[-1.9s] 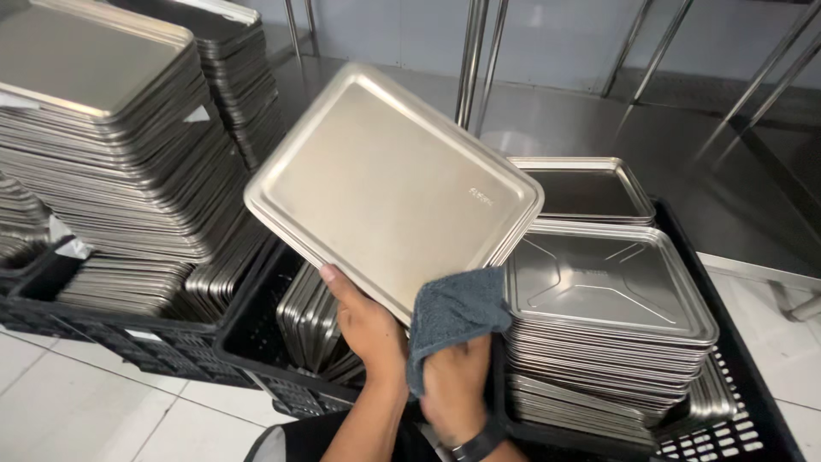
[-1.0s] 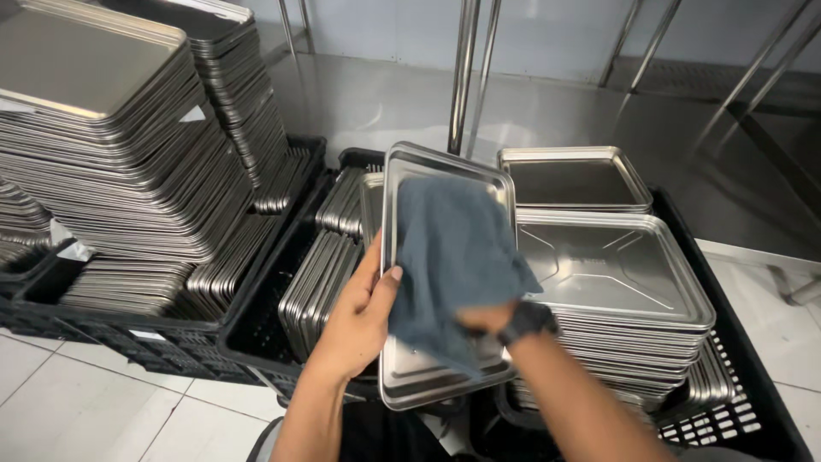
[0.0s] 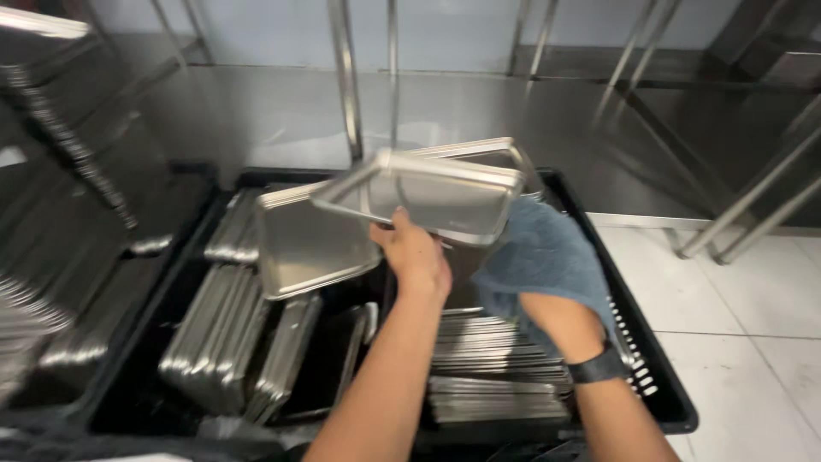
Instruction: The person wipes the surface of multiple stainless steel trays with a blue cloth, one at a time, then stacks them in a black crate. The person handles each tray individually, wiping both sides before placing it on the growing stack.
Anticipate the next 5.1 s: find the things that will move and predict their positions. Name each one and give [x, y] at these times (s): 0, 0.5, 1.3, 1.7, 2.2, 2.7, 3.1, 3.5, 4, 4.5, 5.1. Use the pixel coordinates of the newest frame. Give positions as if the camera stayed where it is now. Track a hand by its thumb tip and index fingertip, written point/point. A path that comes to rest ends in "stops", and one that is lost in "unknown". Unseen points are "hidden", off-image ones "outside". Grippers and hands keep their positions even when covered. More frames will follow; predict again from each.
blue cloth: [541, 263] [539, 250] [520, 251] [431, 264] [402, 259] [378, 312] [371, 340] [390, 323] [424, 247] [383, 315] [394, 283]
small bunch of steel trays: [421, 196] [465, 175] [473, 174] stops
small bunch of steel trays: [314, 240] [314, 240] [318, 233] [312, 169] [265, 241] [274, 251] [261, 233] [264, 211] [261, 326] [260, 264] [199, 241]
left hand: [399, 209]/[378, 205] [493, 210]/[497, 205] [343, 270]/[340, 269] [261, 159]/[262, 159] [81, 315]/[136, 278] [124, 302]/[171, 313] [89, 291]/[153, 291] [169, 352]/[236, 319] [50, 325]/[121, 316] [93, 314]/[162, 303] [75, 334]/[164, 302]
right hand: [505, 249]/[509, 225] [544, 219]/[547, 203] [499, 228]/[506, 206] [412, 275]/[413, 251] [416, 203]/[411, 195] [372, 279]/[373, 258] [378, 303]/[376, 281] [391, 303]/[388, 291] [411, 225]/[407, 218] [390, 284]/[376, 272] [358, 274]/[372, 240]

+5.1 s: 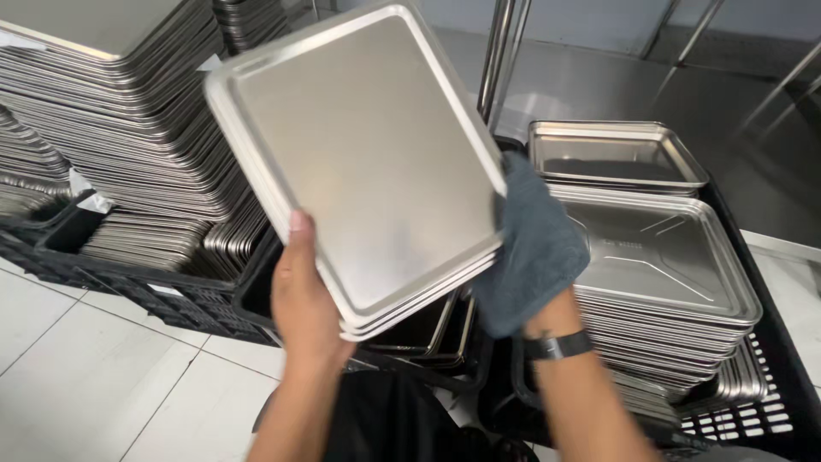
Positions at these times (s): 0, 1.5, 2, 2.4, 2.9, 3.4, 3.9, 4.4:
blue cloth: [529, 246] [443, 285] [676, 257] [809, 308] [633, 297] [642, 291] [567, 247] [519, 294]
small bunch of steel trays: [363, 169] [407, 285] [490, 183] [603, 236] [646, 251] stops
small bunch of steel trays: [475, 184] [475, 184] [475, 184] [475, 184] [445, 190] [448, 173] [428, 171] [448, 166]
left hand: [286, 221]/[338, 214] [349, 258]/[374, 241] [425, 164]/[430, 155] [581, 247]/[563, 271] [458, 240]/[449, 231] [424, 196]/[420, 191] [308, 216]/[350, 201] [264, 261]/[347, 222]
right hand: [496, 230]/[513, 201] [454, 271]/[466, 225] [602, 294]/[619, 243] [706, 311]/[727, 269] [586, 301]/[601, 264] [632, 288]/[648, 257] [531, 206]/[548, 162] [449, 248]/[469, 188]

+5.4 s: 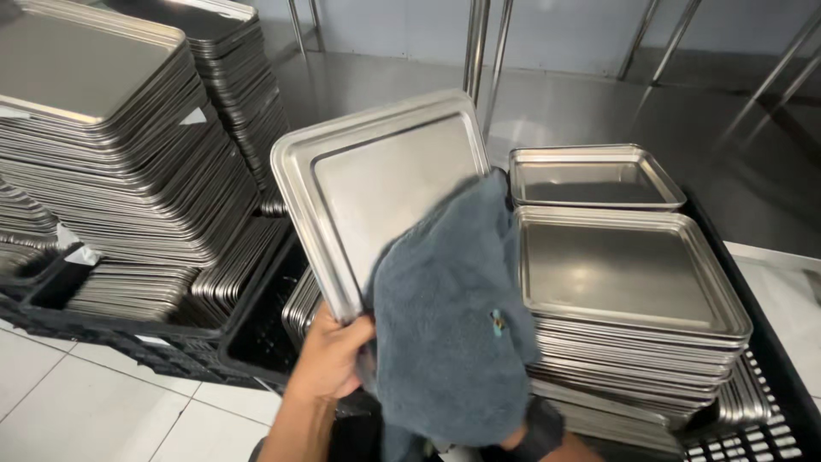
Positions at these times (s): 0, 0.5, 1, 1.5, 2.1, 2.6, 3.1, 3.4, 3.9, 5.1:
blue cloth: [452, 321] [425, 259] [493, 304] [521, 293] [428, 276] [417, 277] [441, 298] [476, 275] [400, 278] [490, 274]
small bunch of steel trays: [391, 218] [414, 214] [375, 242] [371, 286] [410, 266] [447, 260] [433, 252] [395, 276] [398, 233] [401, 210]
left hand: [384, 323]/[385, 289] [420, 363]/[411, 309] [374, 327]/[373, 299] [291, 260]/[327, 255] [317, 276]/[376, 264] [334, 271]/[390, 263] [361, 259]/[404, 268] [323, 253]/[377, 246] [318, 251]/[368, 241] [348, 254]/[358, 249]
right hand: [431, 315]/[446, 254] [419, 302]/[431, 241] [514, 225]/[518, 189] [524, 305]/[533, 251] [407, 256]/[412, 206] [389, 273]/[388, 232] [400, 296]/[404, 268] [510, 276]/[527, 265] [381, 362]/[393, 319] [439, 304]/[478, 307]

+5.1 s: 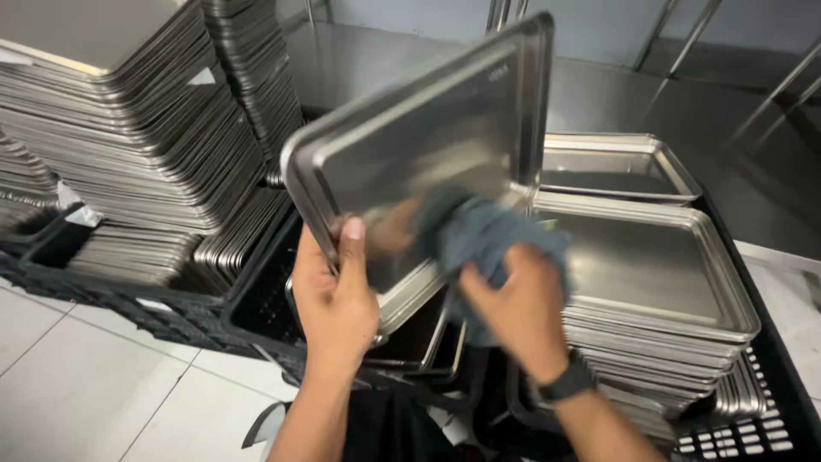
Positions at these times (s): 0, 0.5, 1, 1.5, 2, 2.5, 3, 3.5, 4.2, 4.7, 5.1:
blue cloth: [500, 257] [456, 267] [447, 279] [537, 215] [516, 283] [592, 254] [586, 231] [649, 264] [722, 309] [678, 302] [664, 196]
small bunch of steel trays: [423, 180] [434, 154] [427, 169] [392, 184] [441, 124] [412, 188] [462, 241] [468, 272] [555, 153] [610, 166] [602, 163]
left hand: [359, 227]/[368, 223] [362, 224]/[354, 210] [355, 216]/[359, 214] [324, 219]/[329, 225] [269, 214]/[314, 177] [365, 251]/[369, 270] [384, 227]/[387, 227] [392, 217]/[400, 190] [528, 175]/[529, 175] [620, 180]/[617, 202] [599, 198]/[592, 186]
right hand: [446, 284]/[486, 289] [417, 290]/[451, 289] [424, 292]/[453, 283] [500, 238]/[542, 246] [547, 234]/[532, 258] [562, 240]/[567, 271] [589, 192]/[586, 247] [651, 245]/[654, 209] [795, 277]/[811, 257] [712, 258]/[720, 241] [654, 192]/[690, 147]

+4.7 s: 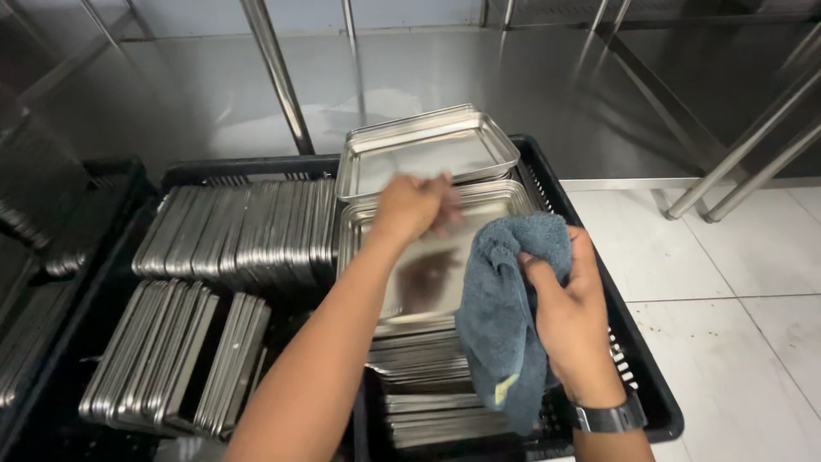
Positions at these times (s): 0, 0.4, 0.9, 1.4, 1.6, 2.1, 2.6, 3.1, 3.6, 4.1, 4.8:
blue cloth: [507, 308] [487, 179] [485, 218] [365, 285] [357, 309] [358, 299] [360, 295] [358, 285] [354, 287] [358, 284] [341, 229]
small bunch of steel trays: [233, 359] [233, 359] [233, 359] [233, 359] [236, 354] [219, 366] [175, 172] [231, 232] [220, 214] [145, 159] [222, 299]
left hand: [444, 169]/[451, 192] [438, 189]/[434, 174] [383, 194]/[391, 181] [289, 342]/[232, 306] [260, 372]/[219, 348] [220, 360]/[186, 321] [187, 243]/[140, 191] [305, 256]/[297, 244] [296, 250]/[304, 237] [147, 152]/[150, 145] outside/[152, 315]
right hand: [528, 250]/[534, 227] [477, 177]/[497, 120] [483, 183]/[482, 153] [398, 267]/[382, 212] [381, 290]/[363, 237] [381, 284]/[362, 233] [386, 283]/[368, 235] [382, 271]/[375, 228] [370, 272]/[366, 226] [379, 264]/[381, 214] [321, 332]/[333, 303]

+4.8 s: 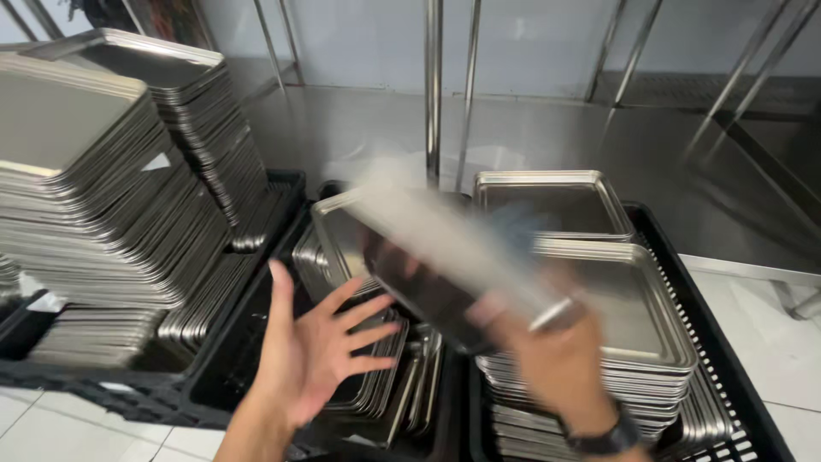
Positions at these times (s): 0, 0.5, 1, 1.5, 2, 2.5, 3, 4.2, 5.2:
blue cloth: [516, 237] [353, 378] [378, 327] [443, 265] [483, 295] [417, 333] [596, 281] [404, 333] [657, 276]
small bunch of steel trays: [455, 263] [343, 325] [395, 297] [401, 312] [383, 300] [383, 296] [437, 302] [385, 286] [493, 268]
left hand: [283, 266]/[359, 281] [257, 342]/[304, 325] [288, 323]/[346, 301] [295, 322]/[357, 295] [289, 314]/[353, 287] [287, 290]/[348, 268] [319, 287]/[357, 276] [324, 311]/[366, 297] [377, 257]/[418, 253]
right hand: [492, 307]/[498, 290] outside/[320, 461] [342, 365]/[357, 309] [392, 310]/[406, 264] [435, 342]/[447, 285] [428, 435]/[418, 349] [557, 299]/[551, 282] [448, 374]/[458, 321] [646, 252]/[627, 231]

